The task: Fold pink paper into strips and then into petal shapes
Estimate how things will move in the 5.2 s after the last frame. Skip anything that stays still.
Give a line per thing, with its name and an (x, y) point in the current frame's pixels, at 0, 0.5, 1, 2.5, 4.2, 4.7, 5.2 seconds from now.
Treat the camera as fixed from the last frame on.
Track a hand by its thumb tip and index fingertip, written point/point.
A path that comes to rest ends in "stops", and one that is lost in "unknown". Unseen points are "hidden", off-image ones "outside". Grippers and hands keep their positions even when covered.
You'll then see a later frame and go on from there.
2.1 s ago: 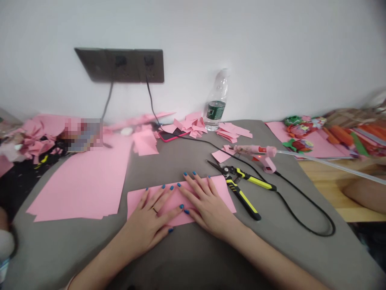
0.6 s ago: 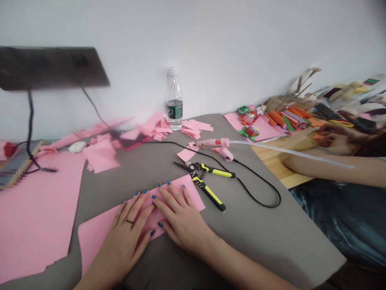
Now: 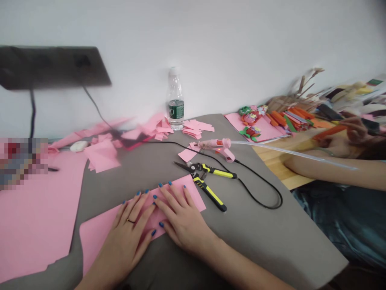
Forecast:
creased pink paper sheet: (143, 219) (148, 217) (143, 222) (129, 227) (134, 248) (134, 250) (149, 241)
left hand: (148, 225)/(156, 205) (152, 226)/(154, 200) (110, 250)/(98, 221) (108, 213)/(111, 228) unknown
right hand: (160, 222)/(153, 200) (161, 220)/(153, 197) (174, 213)/(171, 188) (186, 169)/(187, 153) (135, 201)/(139, 226) (135, 205)/(142, 227) (143, 190)/(152, 209)

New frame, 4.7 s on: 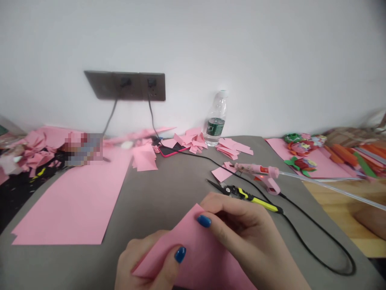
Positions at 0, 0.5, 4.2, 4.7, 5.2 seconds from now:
creased pink paper sheet: (196, 254) (201, 251) (175, 224) (171, 223) (159, 229)
right hand: (196, 211)/(200, 234) (201, 198)/(205, 220) (228, 196)/(235, 210) (222, 194)/(221, 202) (211, 189)/(209, 195)

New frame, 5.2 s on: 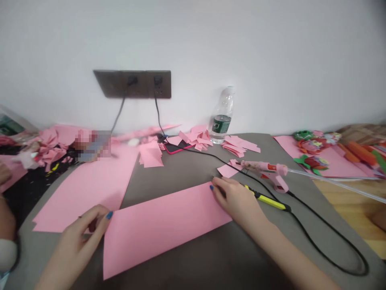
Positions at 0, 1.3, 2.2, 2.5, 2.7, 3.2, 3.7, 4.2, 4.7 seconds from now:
creased pink paper sheet: (166, 222) (169, 226) (169, 227) (171, 226) (171, 227) (173, 224) (176, 223) (172, 224) (173, 217)
left hand: (114, 217)/(107, 229) (176, 202)/(185, 202) (183, 214)/(189, 201) (182, 213)/(189, 201) (182, 213)/(189, 201) (183, 214)/(190, 201) (184, 214)/(189, 203) (173, 201)/(185, 197) (167, 259)/(172, 241)
right hand: (216, 186)/(215, 191) (212, 188)/(213, 196) (200, 247)/(194, 239) (224, 230)/(222, 227) (235, 222)/(234, 225) (176, 262)/(169, 256) outside/(127, 279) (156, 266)/(152, 264) (180, 242)/(181, 245)

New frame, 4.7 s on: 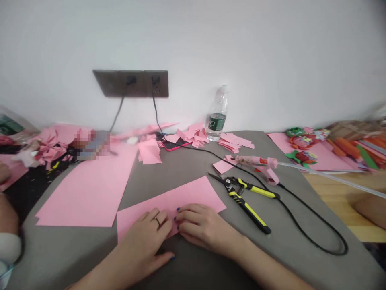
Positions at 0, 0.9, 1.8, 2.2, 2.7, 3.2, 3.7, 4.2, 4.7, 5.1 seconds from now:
creased pink paper sheet: (171, 209) (177, 206) (182, 226) (182, 233) (186, 230) (201, 218) (215, 208) (216, 211) (216, 219) (196, 218)
left hand: (166, 248)/(170, 232) (158, 209)/(165, 217) (148, 211)/(151, 219) (176, 208)/(165, 222) (167, 217)/(158, 234) (154, 218)/(144, 233) (132, 216)/(140, 227) (165, 239)/(180, 207) (160, 223)/(167, 228) (147, 182)/(144, 189)
right hand: (178, 231)/(179, 234) (203, 203)/(197, 212) (228, 193)/(223, 196) (216, 193)/(214, 202) (227, 195)/(219, 199) (248, 188)/(237, 189) (263, 183)/(252, 183) (265, 201)/(258, 193) unknown

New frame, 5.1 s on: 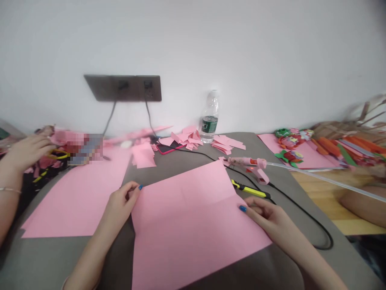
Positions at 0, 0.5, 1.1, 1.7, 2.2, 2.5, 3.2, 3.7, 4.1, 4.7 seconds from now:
creased pink paper sheet: (190, 222) (196, 220) (197, 215) (193, 212) (194, 211) (204, 216) (186, 251) (188, 250) (182, 256) (178, 259)
left hand: (141, 187)/(138, 194) (147, 226)/(140, 204) (149, 218)/(150, 213) (148, 212)/(148, 207) (141, 216)/(141, 212) (133, 217)/(134, 223) (146, 237)/(145, 240) (164, 232)/(162, 243) (166, 235)/(163, 246) (163, 239)/(162, 254)
right hand: (239, 205)/(243, 213) (229, 192)/(240, 203) (241, 192)/(238, 200) (240, 197)/(238, 206) (249, 197)/(252, 208) (264, 199)/(268, 212) (225, 203)/(222, 205) (226, 204)/(226, 211) (194, 223)/(187, 224) (190, 240)/(187, 244)

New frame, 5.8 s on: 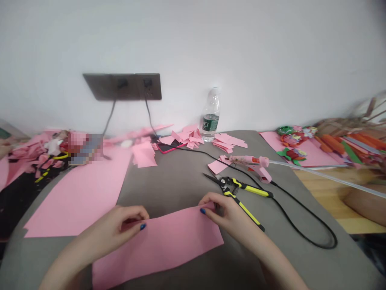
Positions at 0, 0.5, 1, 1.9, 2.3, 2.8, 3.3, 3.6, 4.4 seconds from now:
creased pink paper sheet: (163, 243) (172, 241) (199, 231) (196, 219) (197, 223) (165, 221) (171, 233) (170, 231) (173, 226)
left hand: (145, 225)/(149, 232) (153, 230)/(142, 241) unknown
right hand: (204, 210)/(198, 212) (218, 207)/(216, 217) (244, 200)/(242, 206) (241, 206)/(250, 219) (245, 195)/(243, 204) (211, 192)/(209, 178) (198, 187)/(198, 181) (186, 187)/(185, 186) (187, 188)/(189, 192)

